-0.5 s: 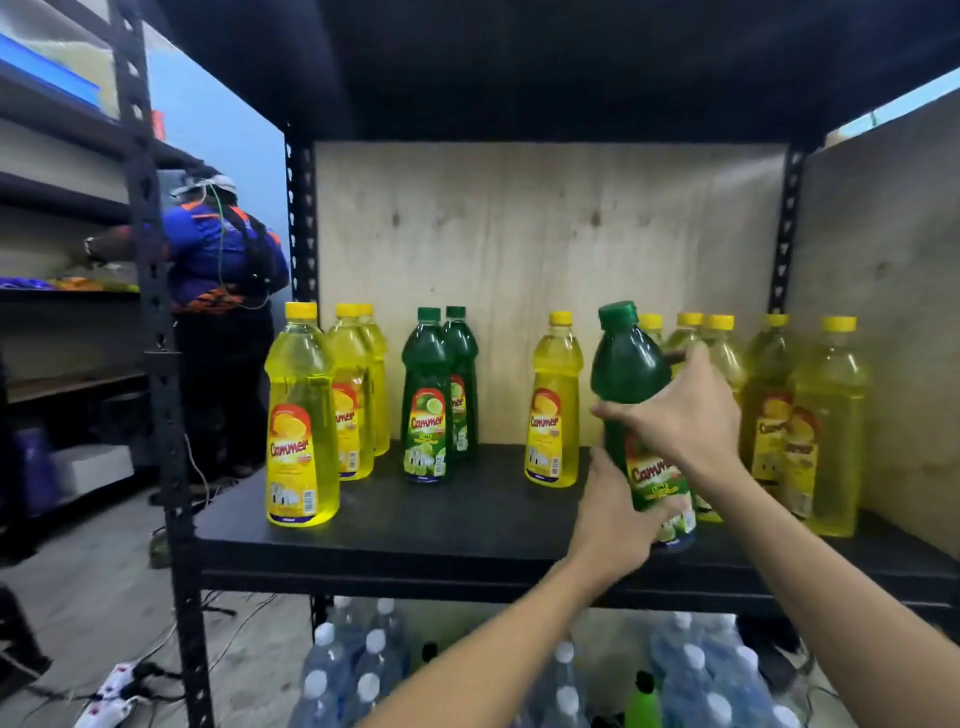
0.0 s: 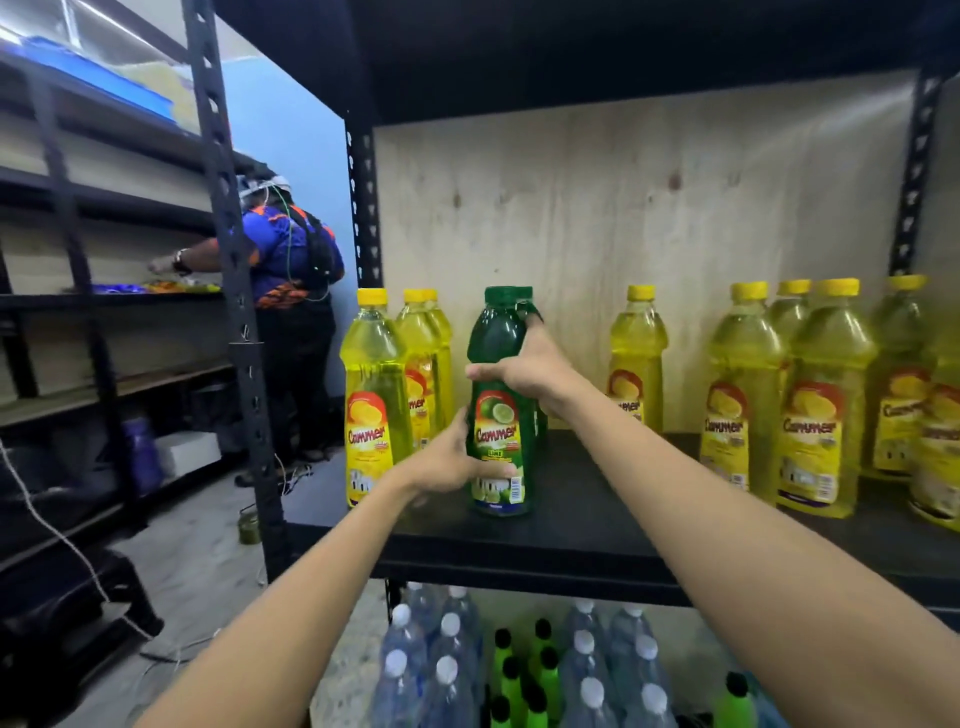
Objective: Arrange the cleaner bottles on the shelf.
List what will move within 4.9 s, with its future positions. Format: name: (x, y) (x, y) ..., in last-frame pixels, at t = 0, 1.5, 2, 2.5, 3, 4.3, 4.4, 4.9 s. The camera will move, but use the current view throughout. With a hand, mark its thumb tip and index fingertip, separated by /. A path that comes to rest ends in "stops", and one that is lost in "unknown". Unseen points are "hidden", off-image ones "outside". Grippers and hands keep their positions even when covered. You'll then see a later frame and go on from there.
yellow dish soap bottle: (636, 365) (622, 370) (614, 370) stops
yellow dish soap bottle: (741, 396) (741, 396) (741, 396) (737, 404) (621, 385) (602, 381) stops
left hand: (516, 473)/(487, 402) (642, 435)/(602, 409) (641, 450)/(591, 408) (766, 482)/(712, 430) (656, 443)/(598, 414) (665, 453)/(603, 393) (713, 445)/(682, 385) (820, 505)/(752, 445)
right hand: (461, 374)/(508, 324) (611, 362)/(631, 320) (614, 368)/(645, 325) (724, 394)/(792, 351) (635, 383)/(648, 357) (693, 361)/(701, 324) (807, 344)/(850, 303) (801, 401)/(850, 378)

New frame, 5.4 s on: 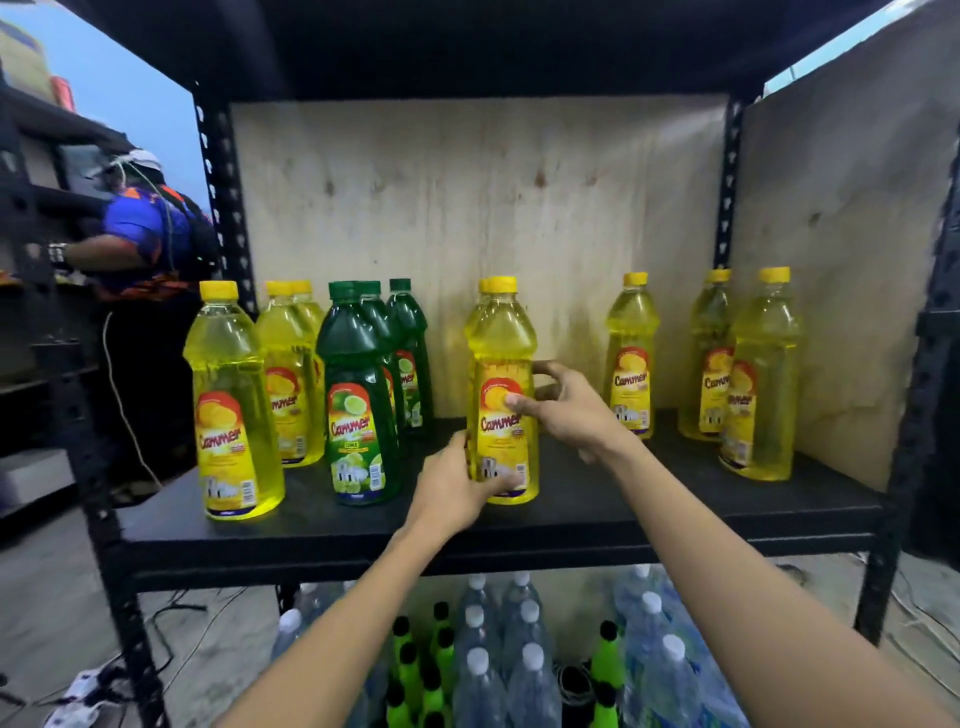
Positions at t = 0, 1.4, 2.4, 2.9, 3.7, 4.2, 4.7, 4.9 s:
yellow dish soap bottle: (630, 357) (635, 355) (591, 353) (591, 353) hidden hidden hidden hidden
yellow dish soap bottle: (762, 375) (762, 375) (762, 375) (711, 376) (587, 364) stops
yellow dish soap bottle: (710, 357) (710, 357) (710, 357) (710, 357) (710, 357) (716, 357) (708, 367) (690, 379)
left hand: (526, 477)/(487, 439) (658, 409)/(605, 380) (661, 391)/(664, 352) (726, 452)/(699, 416) (607, 425)/(561, 401) (666, 410)/(660, 373) (693, 452)/(649, 403) (712, 465)/(677, 424)
right hand: (503, 399)/(522, 369) (656, 383)/(677, 360) (752, 349)/(792, 327) (706, 377)/(719, 349) (590, 367)/(588, 346) (699, 348)/(758, 333) (674, 393)/(715, 370) (663, 391)/(691, 381)

